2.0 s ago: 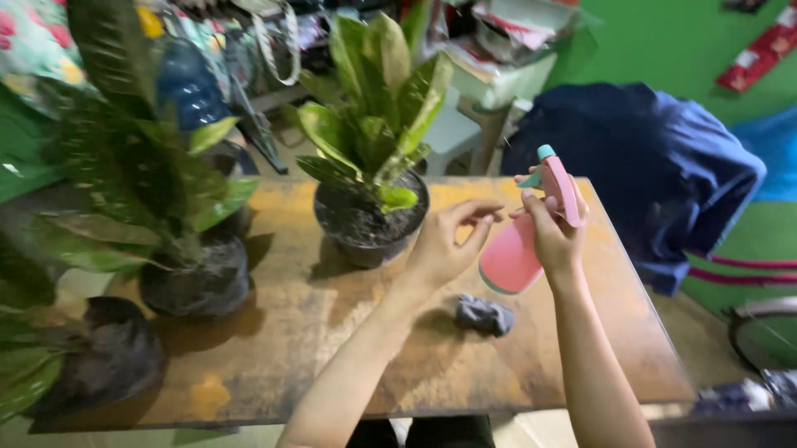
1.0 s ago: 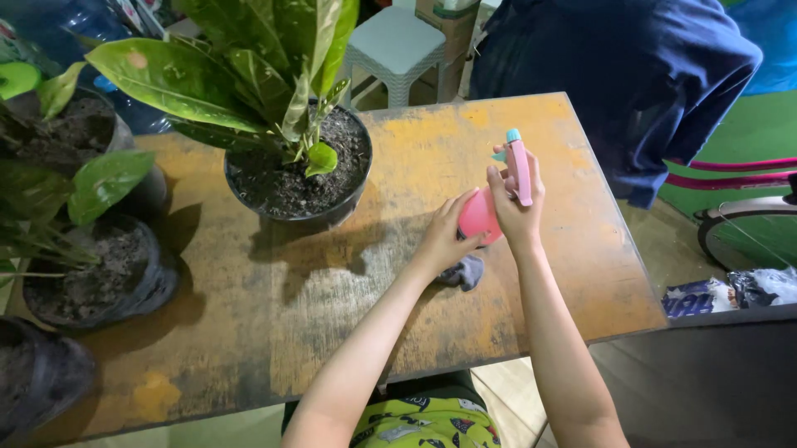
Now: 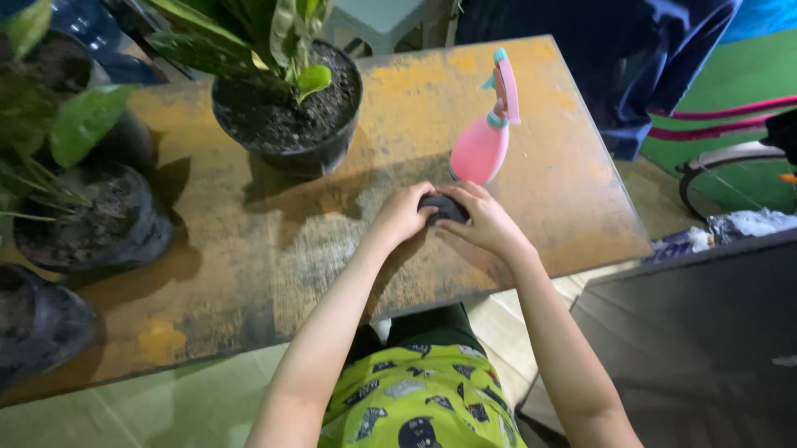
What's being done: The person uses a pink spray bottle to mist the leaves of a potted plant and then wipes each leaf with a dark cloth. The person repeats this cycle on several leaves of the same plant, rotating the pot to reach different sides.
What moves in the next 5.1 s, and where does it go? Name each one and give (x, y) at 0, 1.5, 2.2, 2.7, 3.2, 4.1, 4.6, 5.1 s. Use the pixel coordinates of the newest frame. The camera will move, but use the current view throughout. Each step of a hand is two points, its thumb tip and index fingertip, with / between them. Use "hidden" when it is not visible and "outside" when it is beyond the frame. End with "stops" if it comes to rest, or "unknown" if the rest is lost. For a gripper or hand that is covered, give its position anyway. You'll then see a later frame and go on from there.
dark cloth: (442, 209) outside outside outside outside outside outside outside
left hand: (435, 212)/(436, 199) outside outside outside outside outside outside outside
right hand: (439, 228)/(440, 192) outside outside outside outside outside outside outside

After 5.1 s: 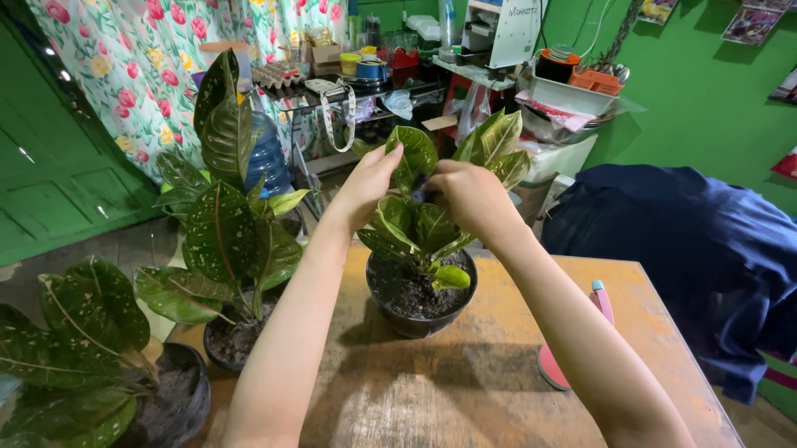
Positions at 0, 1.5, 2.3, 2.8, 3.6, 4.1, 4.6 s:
dark cloth: (423, 193) (402, 153) (485, 155) (534, 270) (489, 287) (492, 294) (487, 317)
left hand: (406, 143)/(416, 143) (387, 121)/(419, 138) (360, 135)/(375, 106) (356, 271)/(354, 261) (379, 290)/(373, 279) (370, 277)/(371, 265) (368, 245)/(376, 240)
right hand: (437, 200)/(434, 194) (421, 157)/(403, 153) (479, 166)/(488, 140) (536, 251)/(522, 242) (466, 247)/(464, 255) (476, 258)/(473, 258) (478, 284)/(477, 266)

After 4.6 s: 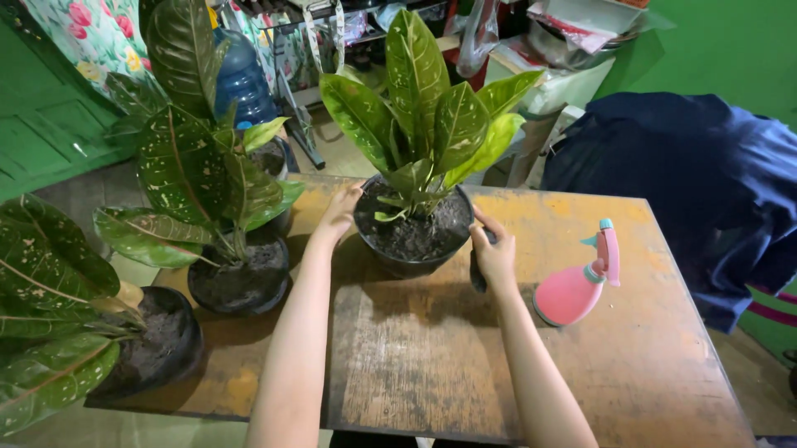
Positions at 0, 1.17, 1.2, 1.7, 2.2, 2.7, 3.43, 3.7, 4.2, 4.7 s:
dark cloth: (479, 264) (485, 235) (485, 235) (500, 261) (487, 271) (500, 240) (490, 261) (478, 273) (492, 289) (516, 331)
light green plant in black pot: (415, 199) (411, 205) (412, 205) (419, 208) (417, 208) (419, 208) (417, 207) (410, 203) (400, 214) (400, 214)
left hand: (356, 188)/(365, 183) (366, 237)/(358, 232) (367, 238)/(357, 232) (359, 209)/(359, 202) (364, 196)/(364, 186) (360, 223)/(356, 219) (359, 216)/(357, 208) (354, 195)/(361, 186) (338, 204)/(340, 204) (498, 301)/(503, 296)
right hand: (472, 230)/(471, 211) (462, 193)/(460, 195) (463, 194)/(461, 196) (479, 222)/(479, 225) (475, 236)/(476, 234) (482, 193)/(481, 189) (477, 219)/(474, 217) (472, 233)/(470, 231) (484, 240)/(481, 253) (558, 287)/(527, 276)

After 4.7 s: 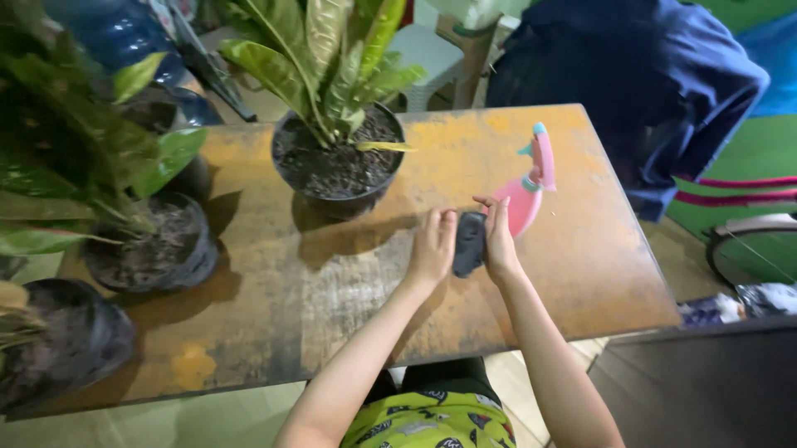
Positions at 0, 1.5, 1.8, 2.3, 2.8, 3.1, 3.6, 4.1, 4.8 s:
pink spray bottle: (523, 195) (529, 197) (507, 137) (391, 110) (381, 120) (374, 125) (372, 126) (367, 134) (346, 186)
dark cloth: (468, 243) (451, 265) stops
left hand: (451, 218)/(455, 214) (517, 232)/(509, 177) (475, 157)/(474, 93) outside outside outside outside outside (195, 4)/outside
right hand: (508, 199)/(479, 194) (518, 163)/(536, 134) (500, 79)/(509, 45) (350, 31)/outside (331, 37)/(343, 13) (331, 48)/(333, 28) (326, 39)/(346, 61) (344, 59)/(338, 14) (303, 113)/(297, 84)

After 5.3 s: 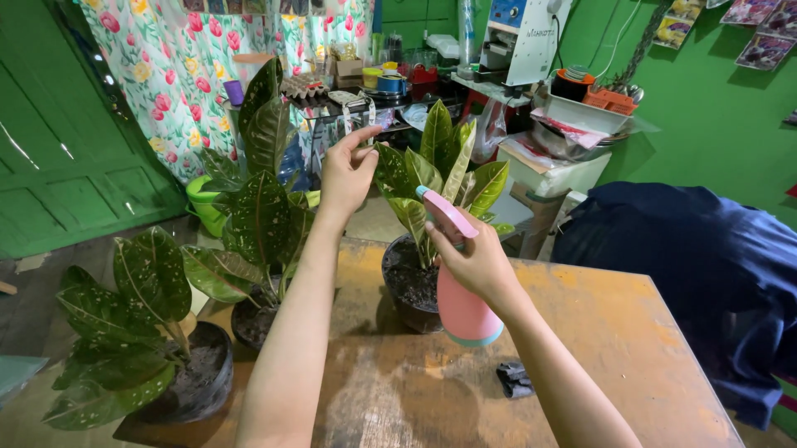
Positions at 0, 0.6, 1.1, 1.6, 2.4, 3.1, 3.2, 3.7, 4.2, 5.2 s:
pink spray bottle: (467, 280) (473, 282) (556, 308) (636, 377) (620, 352) stops
dark cloth: (514, 380) (514, 380) (514, 380) (532, 387) (552, 396) (538, 333) (539, 325) (510, 262) (439, 197) (376, 191)
left hand: (373, 157)/(381, 128) (375, 156)/(382, 125) (515, 240)/(529, 225) (599, 401)/(605, 365) (566, 390)/(565, 356) (528, 354)/(527, 319) (525, 351)/(529, 313) (425, 249)/(437, 239) (402, 159)/(390, 132) (374, 169)/(384, 156)
right hand: (425, 232)/(439, 244) (435, 230)/(444, 241) (555, 253)/(555, 235) (645, 337)/(656, 321) (627, 347)/(688, 325) (551, 347)/(558, 321) (534, 340)/(539, 312) (514, 251)/(519, 221) (425, 200)/(430, 171) (372, 187)/(369, 162)

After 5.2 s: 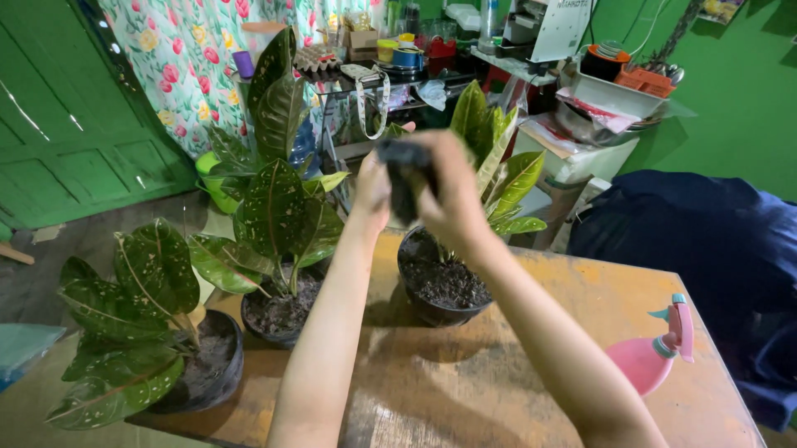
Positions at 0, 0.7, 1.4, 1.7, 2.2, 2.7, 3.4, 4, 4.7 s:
dark cloth: (405, 172) (419, 153) (409, 175) (414, 189) (410, 136) (409, 180) (416, 155) (411, 174) (420, 199)
left hand: (399, 147)/(410, 132) (400, 140)/(410, 123) (381, 136)/(413, 121) (380, 136)/(411, 121) (396, 136)/(417, 123) (371, 137)/(411, 120) (404, 141)/(420, 129) (391, 150)/(418, 141) (389, 147)/(420, 140)
right hand: (400, 167)/(398, 138) (427, 163)/(421, 135) (424, 176)/(415, 172) (427, 189)/(426, 191) (421, 133)/(414, 115) (423, 186)/(420, 183) (427, 150)/(432, 144) (424, 182)/(417, 167) (433, 202)/(439, 206)

